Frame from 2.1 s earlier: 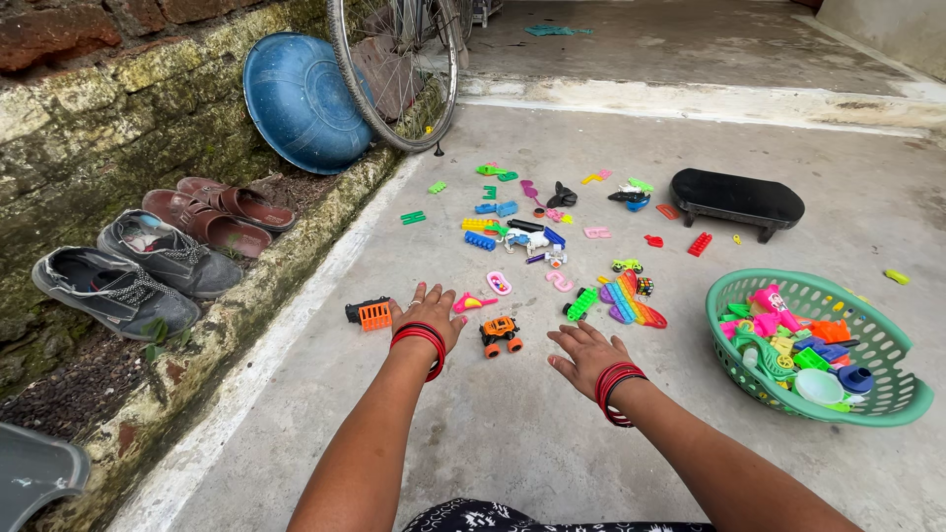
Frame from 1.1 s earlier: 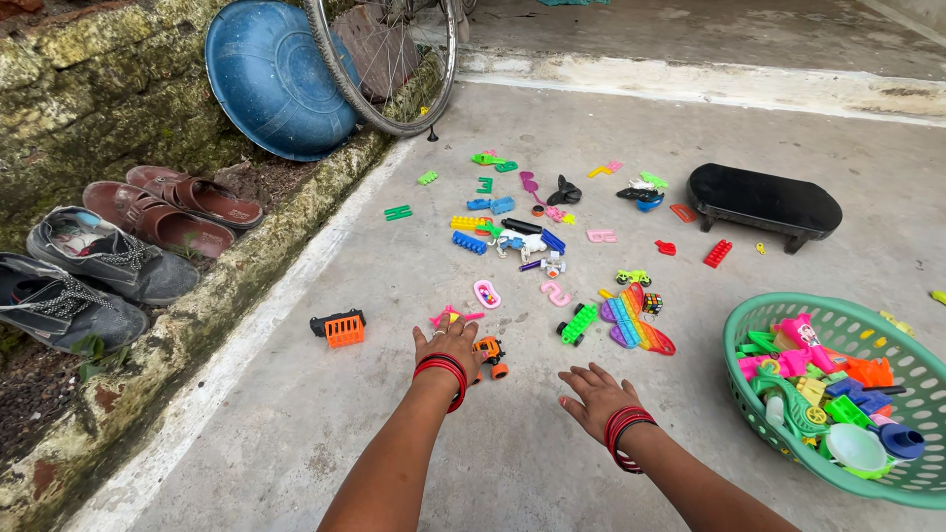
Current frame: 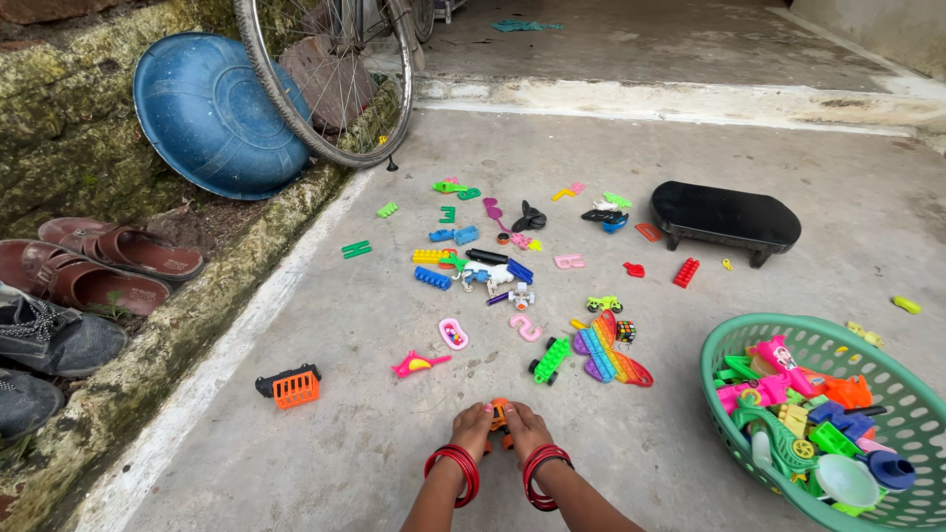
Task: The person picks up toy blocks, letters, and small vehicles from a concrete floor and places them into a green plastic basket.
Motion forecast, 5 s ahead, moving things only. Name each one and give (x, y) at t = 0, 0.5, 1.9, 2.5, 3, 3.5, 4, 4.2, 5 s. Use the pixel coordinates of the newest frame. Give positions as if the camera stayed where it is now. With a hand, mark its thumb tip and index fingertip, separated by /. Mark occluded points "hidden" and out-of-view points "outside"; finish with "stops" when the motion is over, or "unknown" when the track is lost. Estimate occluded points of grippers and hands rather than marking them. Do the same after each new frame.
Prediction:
orange toy monster truck: (500, 420) (580, 443) (585, 420) (603, 420) (608, 389) (614, 371) (622, 363) (617, 362) (733, 345)
left hand: (487, 405)/(480, 404) (562, 413)/(552, 412) (563, 395)/(563, 380) (607, 396)/(611, 380) (602, 386)/(595, 364) (626, 383)/(606, 354) (609, 384)/(601, 376) (629, 397)/(611, 377) (762, 381)/(711, 340)
right hand: (511, 409)/(511, 408) (618, 415)/(619, 414) (603, 406)/(590, 426) (624, 405)/(604, 425) (624, 410)/(624, 391) (632, 405)/(639, 377) (646, 394)/(642, 376) (650, 393)/(643, 379) (760, 371)/(767, 362)

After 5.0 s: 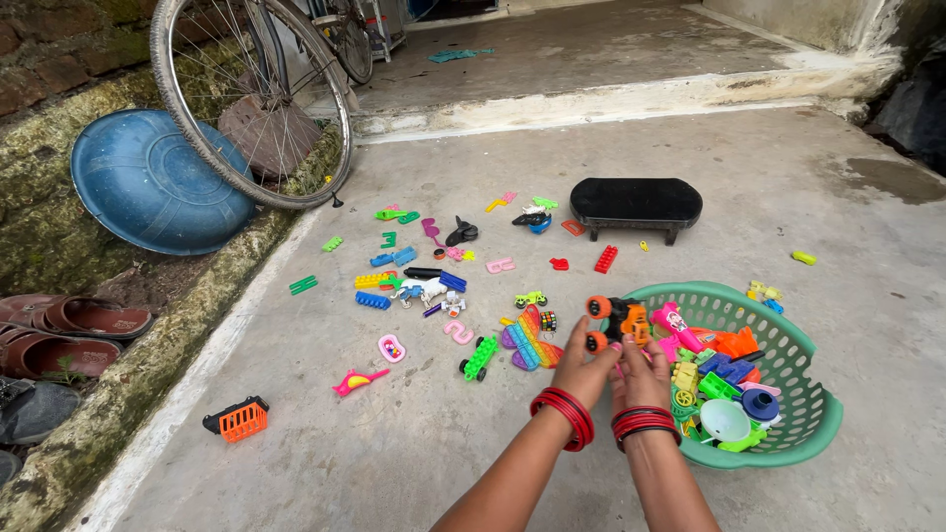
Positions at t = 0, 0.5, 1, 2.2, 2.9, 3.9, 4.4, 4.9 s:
orange toy monster truck: (618, 322) (777, 396) stops
small purple toy brush: hidden hidden hidden outside outside (346, 498) (651, 371) hidden
left hand: (616, 349)/(583, 319) (640, 379)/(612, 347) (482, 389)/(461, 369) outside outside (334, 448)/(358, 459) (632, 363)/(642, 355) (490, 390)/(492, 391)
right hand: (630, 341)/(642, 333) (727, 348)/(750, 338) (571, 365)/(572, 350) outside outside (352, 444)/(362, 468) (683, 348)/(662, 348) (630, 341)/(620, 335)

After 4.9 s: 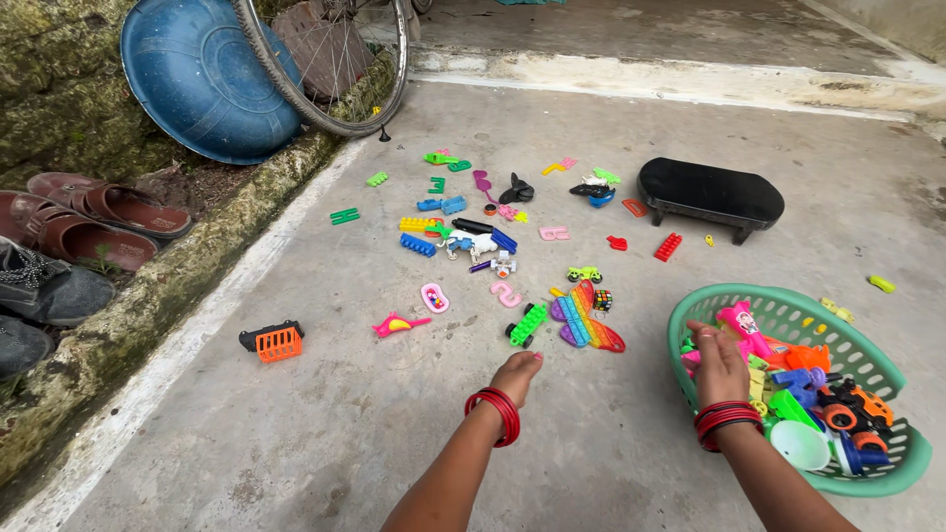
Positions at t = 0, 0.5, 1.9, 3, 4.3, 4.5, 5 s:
green block car with black wheels: (528, 324) (528, 324) (640, 321) (733, 334) stops
pink and yellow toy helicopter: (398, 324) (398, 324) (398, 324) (366, 316) (700, 310) hidden hidden
left hand: (541, 356)/(536, 357) (474, 357)/(470, 354) (585, 343)/(587, 343) (362, 325)/(354, 313) (555, 324)/(569, 332) (548, 317)/(551, 313) (451, 311)/(437, 283)
right hand: (706, 331)/(691, 323) (524, 343)/(530, 327) (662, 306)/(665, 304) (422, 360)/(422, 342) (692, 322)/(711, 308) (730, 324)/(755, 307) (518, 298)/(533, 276)

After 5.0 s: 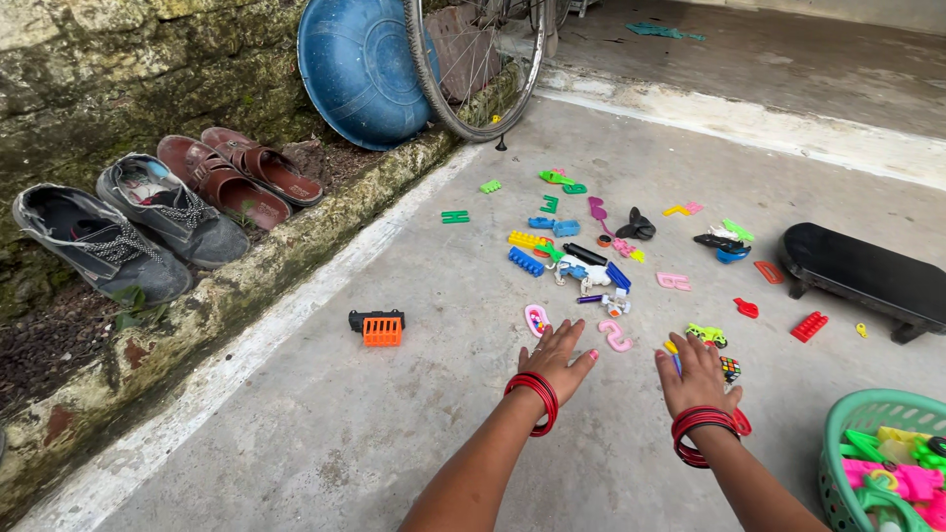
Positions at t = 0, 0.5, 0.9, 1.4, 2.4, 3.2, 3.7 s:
orange and black toy cage truck: (378, 327) (371, 330) (385, 339) (522, 354) (893, 435) stops
green plastic basket: (890, 465) (890, 465) (890, 465) (890, 465) (890, 465) (907, 526) (722, 393)
left hand: (593, 356)/(576, 320) (372, 321)/(356, 303) (365, 328)/(362, 321) (501, 339)/(498, 333) (751, 417)/(722, 396) (789, 439)/(796, 458) (611, 371)/(617, 371)
right hand: (657, 356)/(674, 335) (440, 344)/(455, 321) (394, 338)/(407, 325) (547, 344)/(549, 341) outside outside (835, 460)/(846, 446)

